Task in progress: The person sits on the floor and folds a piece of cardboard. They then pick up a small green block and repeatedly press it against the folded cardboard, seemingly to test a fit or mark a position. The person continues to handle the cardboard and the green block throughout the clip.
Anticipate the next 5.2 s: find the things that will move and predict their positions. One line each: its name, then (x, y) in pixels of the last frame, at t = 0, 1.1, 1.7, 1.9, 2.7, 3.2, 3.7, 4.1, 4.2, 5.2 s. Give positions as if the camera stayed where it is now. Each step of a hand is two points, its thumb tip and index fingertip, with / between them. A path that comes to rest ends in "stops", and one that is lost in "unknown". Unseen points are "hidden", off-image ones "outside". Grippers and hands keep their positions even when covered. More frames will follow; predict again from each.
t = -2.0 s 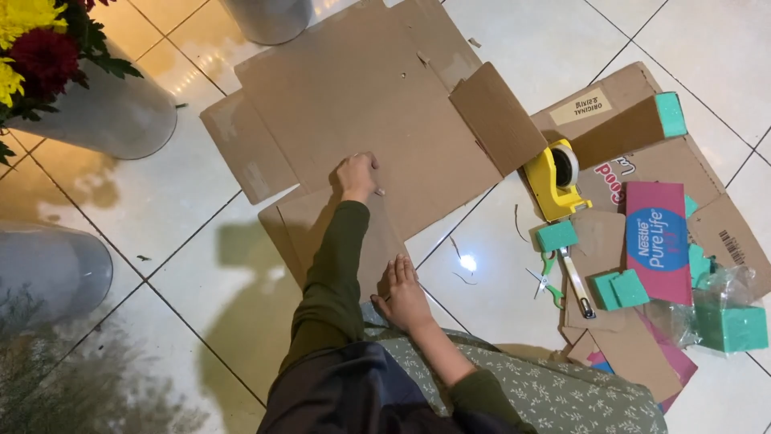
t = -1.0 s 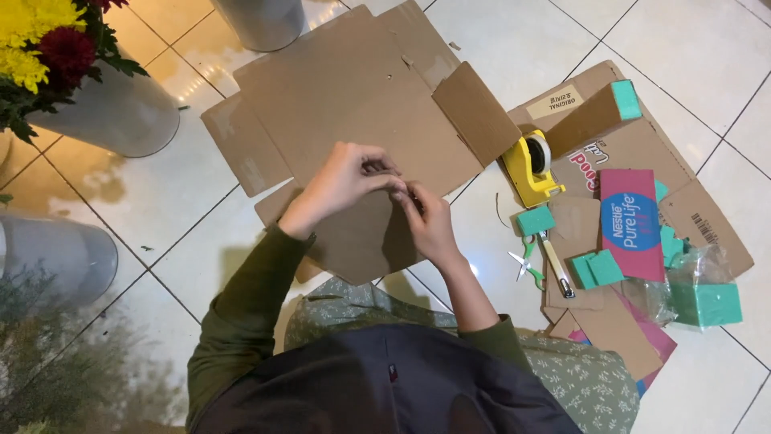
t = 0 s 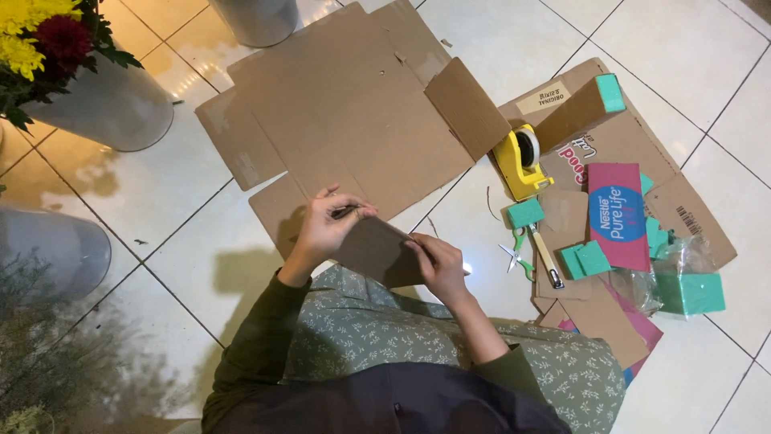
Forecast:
folded brown cardboard piece: (379, 251) (355, 252) (365, 220) (359, 228) (453, 172) (391, 188) (392, 194) (436, 186) (435, 186) (428, 194)
left hand: (373, 211)/(370, 213) (311, 193)/(318, 198) (417, 244)/(414, 245) (418, 246)/(421, 246) (321, 187)/(325, 193) (371, 234)/(366, 218) (382, 241)/(365, 210) (360, 236)/(358, 211) (363, 237)/(370, 217) (359, 244)/(349, 231)
right hand: (409, 243)/(408, 241) (441, 259)/(432, 253) (442, 259)/(437, 252) (447, 256)/(439, 250) (530, 217)/(526, 208) (431, 237)/(431, 221) (430, 252)/(428, 227) (463, 233)/(466, 226) (463, 235)/(466, 227) (450, 250)/(458, 253)

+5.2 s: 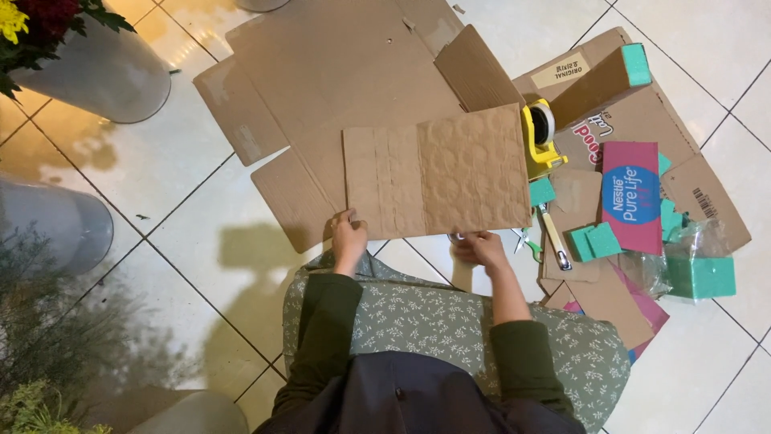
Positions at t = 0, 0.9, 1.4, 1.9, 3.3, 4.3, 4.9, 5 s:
folded brown cardboard piece: (436, 175) (438, 174) (438, 175) (434, 175) (464, 184) (473, 182) stops
small green foam block: (541, 190) (541, 190) (566, 203) (491, 194) (440, 257) (414, 249) stops
left hand: (364, 225)/(354, 212) (352, 214)/(336, 199) (358, 190)/(340, 182) (368, 161)/(349, 159) (385, 250)/(378, 227) (420, 277)/(398, 223) (417, 287)/(399, 216) (428, 296)/(404, 221)
right hand: (457, 233)/(464, 236) (526, 216)/(561, 185) (554, 207)/(595, 200) (507, 204)/(504, 191) (457, 290)/(460, 228) (420, 280)/(435, 223) (430, 277)/(444, 222) (427, 282)/(440, 224)

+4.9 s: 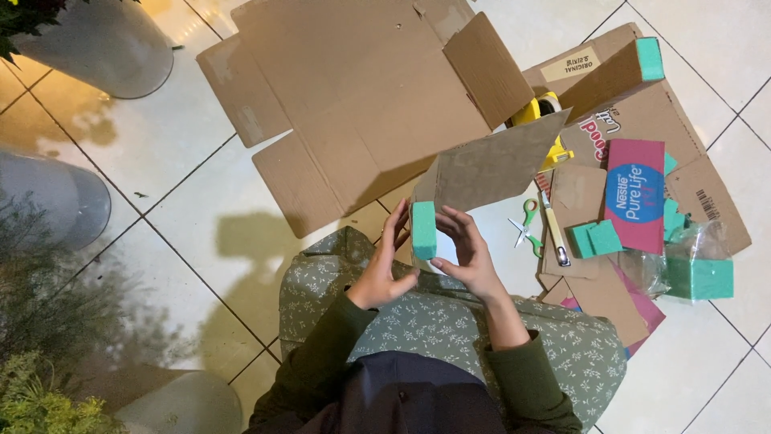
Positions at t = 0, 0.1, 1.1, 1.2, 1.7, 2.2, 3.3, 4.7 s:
folded brown cardboard piece: (479, 171) (482, 172) (484, 180) (484, 182) (482, 189) (486, 195) (482, 209) (488, 207)
small green foam block: (423, 229) (424, 233) (424, 248) (424, 249) (419, 255) (418, 255) (412, 250) (438, 235)
left hand: (418, 273)/(404, 200) (429, 281)/(408, 205) (423, 289)/(414, 211) (421, 290)/(414, 215) (418, 299)/(408, 210) (421, 297)/(417, 219) (412, 294)/(414, 222) (417, 292)/(413, 218)
right hand: (431, 263)/(447, 208) (428, 268)/(444, 211) (432, 286)/(435, 232) (432, 286)/(434, 232) (431, 291)/(430, 237) (430, 291)/(425, 238) (427, 281)/(419, 244) (449, 250)/(451, 242)

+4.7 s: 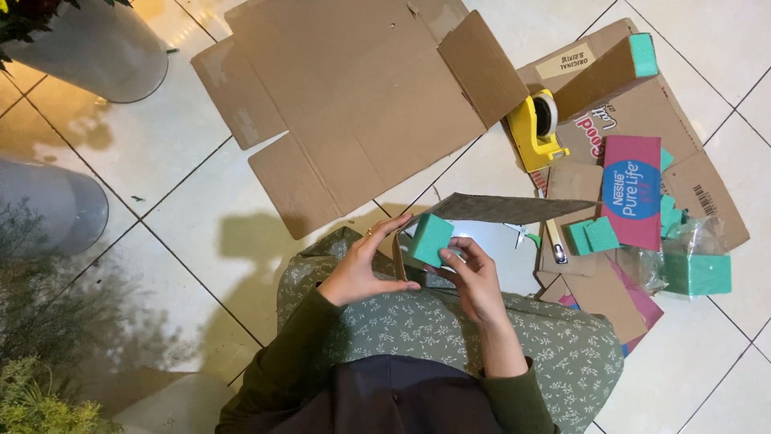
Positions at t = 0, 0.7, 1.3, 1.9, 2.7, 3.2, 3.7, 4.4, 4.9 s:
small green foam block: (430, 239) (465, 251) (469, 256) (482, 248) (476, 241) (500, 267) (498, 279) (492, 264) (460, 259)
right hand: (444, 252)/(447, 243) (487, 255)/(467, 249) (475, 249)/(486, 250) (610, 239)/(613, 241) (467, 259)/(488, 232) (486, 282)/(502, 249) (490, 283)/(487, 286) (474, 274)/(490, 260) (442, 275)/(464, 263)

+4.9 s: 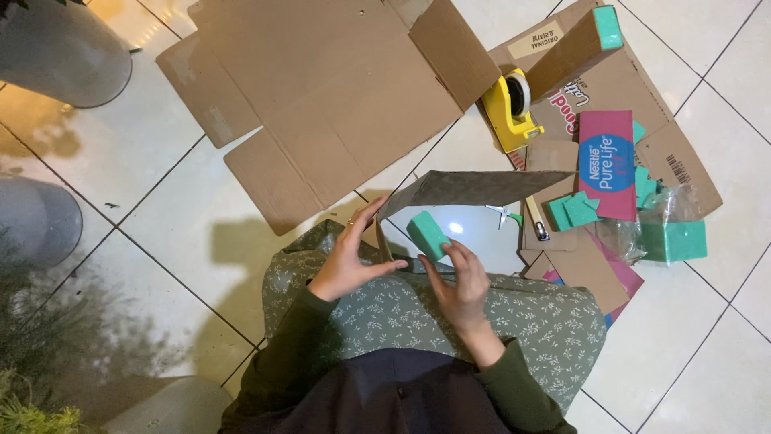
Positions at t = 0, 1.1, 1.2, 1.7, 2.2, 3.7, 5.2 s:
small green foam block: (428, 235) (387, 239) (386, 239) (383, 241) (380, 244) (444, 240) (405, 253)
left hand: (404, 269)/(384, 199) (399, 280)/(384, 206) (400, 280)/(386, 206) (397, 281)/(380, 201) (400, 284)/(392, 212) (413, 274)/(438, 244) (408, 287)/(391, 209)
right hand: (424, 259)/(444, 246) (395, 284)/(402, 259) (396, 283)/(403, 259) (395, 287)/(401, 262) (400, 292)/(401, 265) (443, 246)/(457, 239) (409, 267)/(420, 248)

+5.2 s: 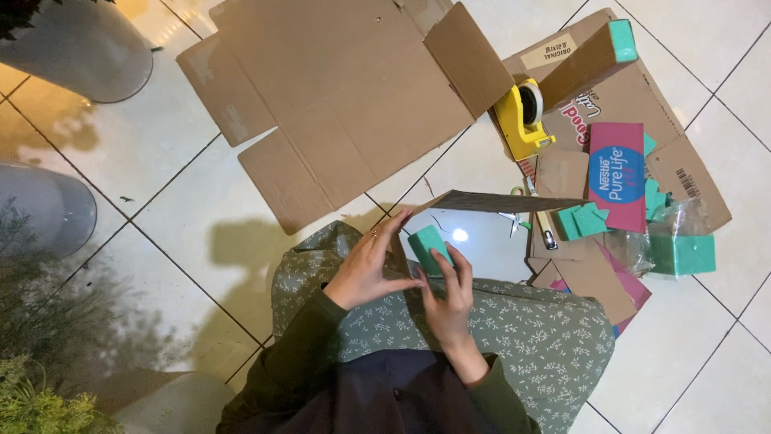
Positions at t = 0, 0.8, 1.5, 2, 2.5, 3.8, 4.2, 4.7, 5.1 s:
small green foam block: (430, 250) (414, 251) (408, 251) (408, 251) (406, 251) (449, 254) (442, 254) (419, 255) (414, 253)
right hand: (420, 269)/(433, 250) (425, 277)/(429, 255) (416, 277)/(423, 259) (418, 276)/(424, 259) (416, 276)/(421, 258) (466, 266)/(453, 253) (456, 257)/(446, 238) (434, 248)/(425, 228) (432, 250)/(416, 231)

